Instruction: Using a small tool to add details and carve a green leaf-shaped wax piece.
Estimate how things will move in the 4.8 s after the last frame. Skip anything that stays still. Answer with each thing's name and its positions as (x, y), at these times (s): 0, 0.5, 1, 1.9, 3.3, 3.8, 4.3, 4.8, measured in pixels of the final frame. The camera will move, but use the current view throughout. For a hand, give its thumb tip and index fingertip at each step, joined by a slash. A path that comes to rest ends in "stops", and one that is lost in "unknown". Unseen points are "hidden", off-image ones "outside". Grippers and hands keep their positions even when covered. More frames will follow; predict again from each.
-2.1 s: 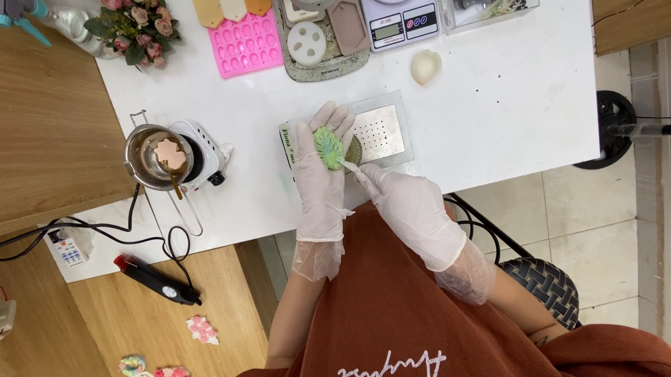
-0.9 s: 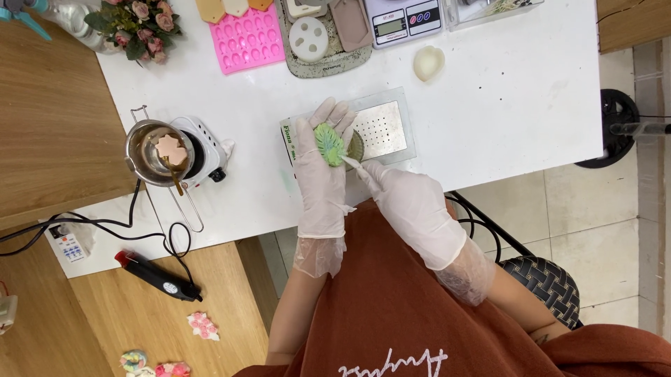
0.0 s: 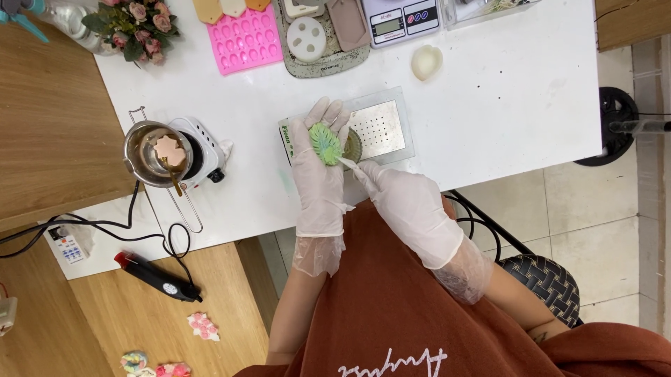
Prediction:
small palette knife with yellow handle: (360, 170) (359, 172) (358, 172) (356, 172) (375, 182) (377, 154) (383, 167) (373, 156)
right hand: (361, 177)/(364, 174) (361, 178)/(364, 174) (361, 180)/(363, 175) (358, 178)/(362, 175) (377, 177)/(380, 214) (376, 163)/(378, 152) (383, 176)/(384, 157) (373, 165)/(378, 154)

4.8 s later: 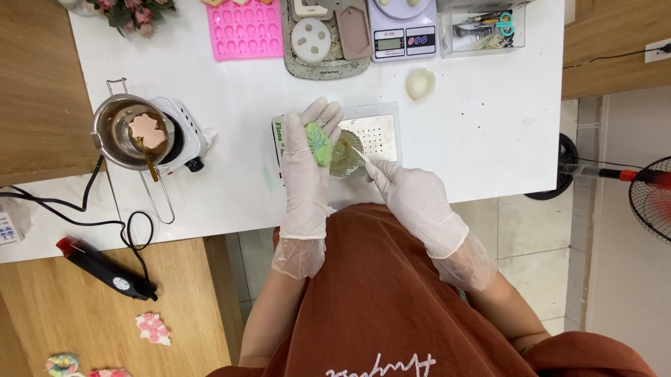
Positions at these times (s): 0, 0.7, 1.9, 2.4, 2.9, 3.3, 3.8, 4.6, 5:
small palette knife with yellow handle: (370, 163) (365, 173) (377, 178) (372, 184) (366, 180) (369, 176) (374, 168) (369, 179) (358, 181)
right hand: (370, 173)/(373, 162) (363, 181)/(363, 165) (380, 177)/(375, 156) (369, 190)/(370, 179) (365, 184)/(365, 167) (368, 180)/(367, 162) (369, 173)/(371, 156) (364, 185)/(372, 177) (358, 186)/(360, 167)

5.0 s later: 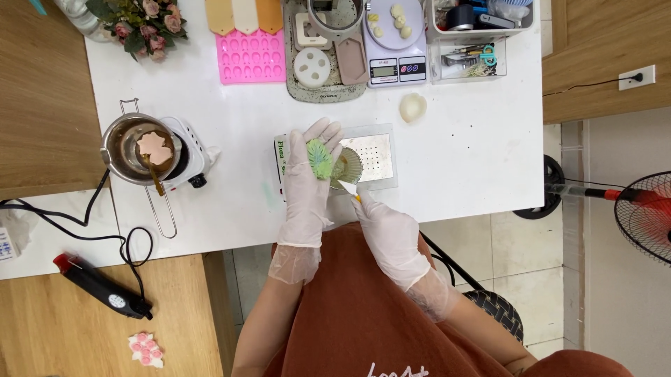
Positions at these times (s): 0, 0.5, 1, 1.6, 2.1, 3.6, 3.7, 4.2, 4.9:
green leaf-shaped wax piece: (320, 159) (321, 156) (320, 158) (323, 156) (320, 156) (333, 166) stops
small palette knife with yellow handle: (358, 196) (363, 207) (348, 207) (352, 198) (382, 198) (363, 184) (359, 191) (356, 191) (351, 197)
left hand: (291, 131)/(325, 121) (293, 129)/(325, 119) (294, 130)/(327, 121) (296, 129)/(329, 118) (289, 127)/(327, 113) (305, 143)/(333, 124) (306, 142)/(333, 125) (311, 144)/(337, 127) (304, 140)/(336, 130)
right hand: (358, 201)/(359, 183) (360, 214)/(366, 202) (348, 204)/(337, 236) (351, 205)/(351, 214) (379, 210)/(373, 210) (367, 196)/(367, 185) (364, 202)/(364, 195) (358, 202)/(360, 195) (353, 203)/(353, 198)

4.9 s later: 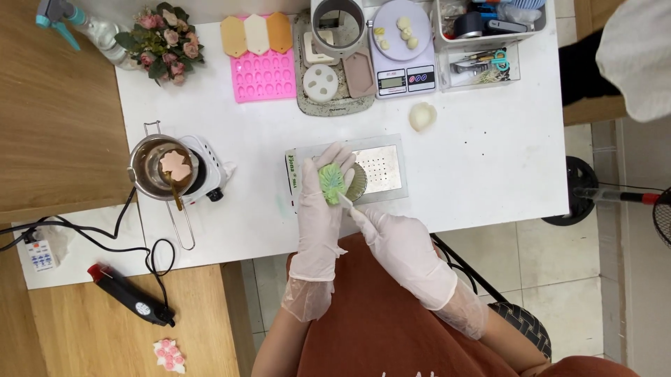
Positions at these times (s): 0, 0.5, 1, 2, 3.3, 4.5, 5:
right hand: (356, 217)/(358, 212) (362, 214)/(365, 210) (356, 219)/(359, 213) (358, 214)/(360, 210) (367, 213)/(372, 215) (362, 209)/(368, 210) (358, 214)/(366, 220)

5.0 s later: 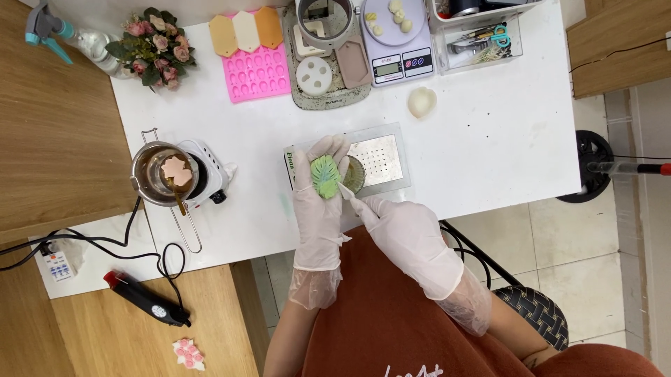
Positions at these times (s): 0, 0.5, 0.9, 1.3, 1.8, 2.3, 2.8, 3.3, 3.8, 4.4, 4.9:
small palette knife with yellow handle: (355, 200) (355, 201) (355, 201) (356, 199) (355, 199) (356, 200) (354, 199) (354, 199) (373, 187) (383, 181) (374, 185)
left hand: (296, 153)/(330, 141) (296, 152)/(328, 140) (295, 153)/(330, 142) (294, 154)/(329, 142) (293, 156)/(329, 142) (295, 156)/(329, 143) (295, 157)/(328, 143) (294, 155)/(327, 142) (316, 162)/(325, 136) (295, 144)/(343, 127) (294, 150)/(346, 136)
right hand: (357, 207)/(366, 213) (355, 207)/(371, 216) (357, 208)/(369, 216) (358, 205)/(368, 207) (357, 208)/(366, 211) (358, 208)/(368, 209) (356, 207)/(364, 210) (356, 206)/(363, 209) (375, 198)/(373, 185) (384, 192)/(377, 176) (373, 192)/(367, 180)

